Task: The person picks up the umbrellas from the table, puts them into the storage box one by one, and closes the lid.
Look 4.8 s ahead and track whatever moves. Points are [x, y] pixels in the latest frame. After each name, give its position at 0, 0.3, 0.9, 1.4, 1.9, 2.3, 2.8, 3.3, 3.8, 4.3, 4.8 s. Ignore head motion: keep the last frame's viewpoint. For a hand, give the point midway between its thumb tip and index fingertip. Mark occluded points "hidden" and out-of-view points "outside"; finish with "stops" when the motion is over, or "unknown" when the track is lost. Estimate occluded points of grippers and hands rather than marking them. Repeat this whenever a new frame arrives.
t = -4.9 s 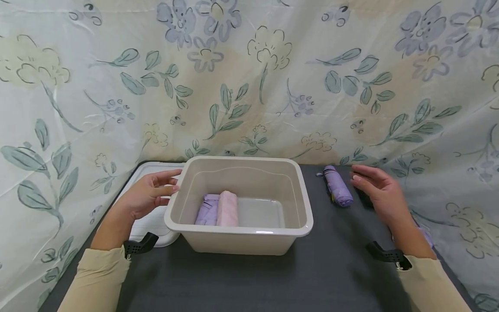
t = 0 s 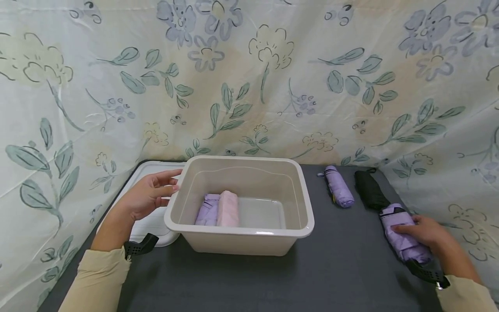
thick lavender folded umbrella with black strap: [404, 233] [403, 233] [407, 234] [402, 228] [384, 218] [373, 212] [363, 205] [354, 200] [347, 195] [340, 186] [328, 179]
right hand: [404, 227] [401, 228] [411, 225] [405, 216] [383, 207] [372, 200] [366, 192] [362, 183] [348, 179] [339, 175] [326, 166]

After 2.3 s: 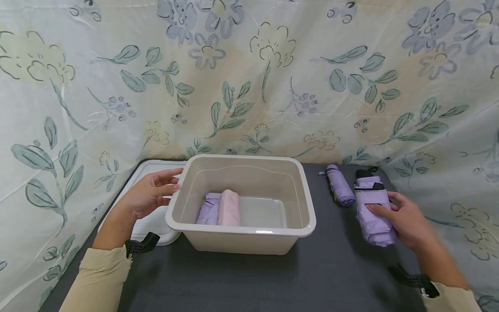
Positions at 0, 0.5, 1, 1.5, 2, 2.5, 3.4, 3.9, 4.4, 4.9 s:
thick lavender folded umbrella with black strap: [374, 211] [364, 204] [355, 199] [348, 193] [342, 185] [329, 177] [289, 176] [270, 183] [256, 192] [247, 197]
right hand: [373, 199] [367, 191] [363, 182] [349, 178] [340, 174] [327, 164] [284, 165] [265, 171] [250, 182] [240, 190]

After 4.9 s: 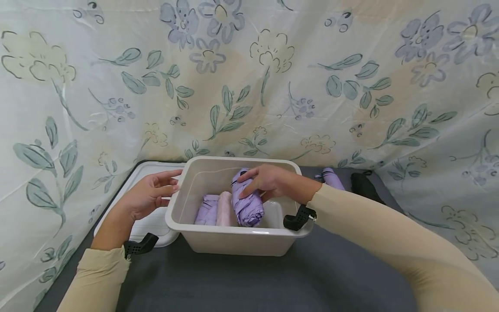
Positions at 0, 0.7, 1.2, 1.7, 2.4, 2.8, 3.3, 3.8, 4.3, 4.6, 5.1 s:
thick lavender folded umbrella with black strap: [247, 198] [239, 203] [237, 206] [242, 212] [250, 213] stops
right hand: [239, 191] [232, 198] [230, 202] [231, 203] [243, 189] [259, 172] [280, 169] [317, 161] [356, 166] [370, 167] [376, 175]

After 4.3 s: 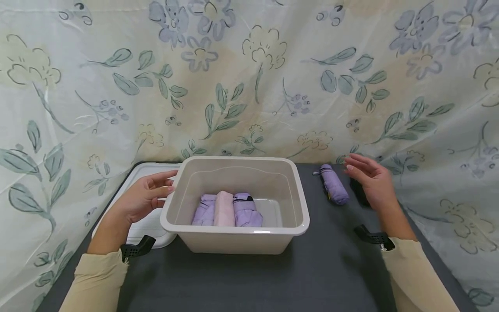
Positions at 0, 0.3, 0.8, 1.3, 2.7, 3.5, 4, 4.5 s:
black folded umbrella: [361, 192] [361, 192] [361, 192] [361, 192] [358, 185] [358, 183] [355, 181] [356, 187]
right hand: [353, 162] [367, 162] [374, 170] [370, 177] [361, 181] stops

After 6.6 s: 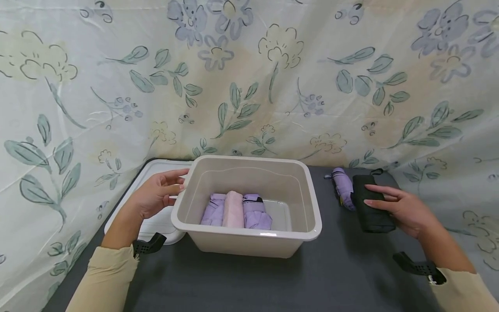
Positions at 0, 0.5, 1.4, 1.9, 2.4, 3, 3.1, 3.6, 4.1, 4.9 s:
black folded umbrella: [373, 204] [358, 202] [309, 190] [280, 184] [269, 193] [264, 199] [263, 200] [259, 206] [259, 211] [275, 213]
right hand: [367, 193] [355, 189] [309, 177] [278, 173] [261, 184] [256, 193] [254, 193] [251, 198] [253, 204] [262, 199]

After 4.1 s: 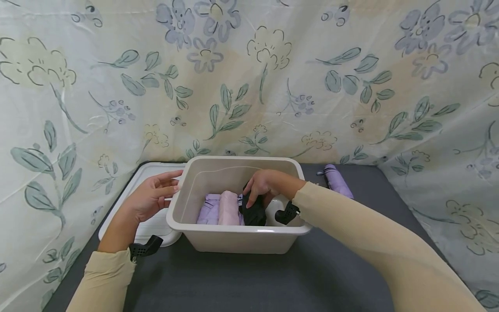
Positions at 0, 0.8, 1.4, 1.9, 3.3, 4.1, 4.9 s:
black folded umbrella: [253, 209] [268, 210] stops
right hand: [247, 203] [256, 198] [266, 180] [290, 158] [348, 169] [340, 179] [334, 181]

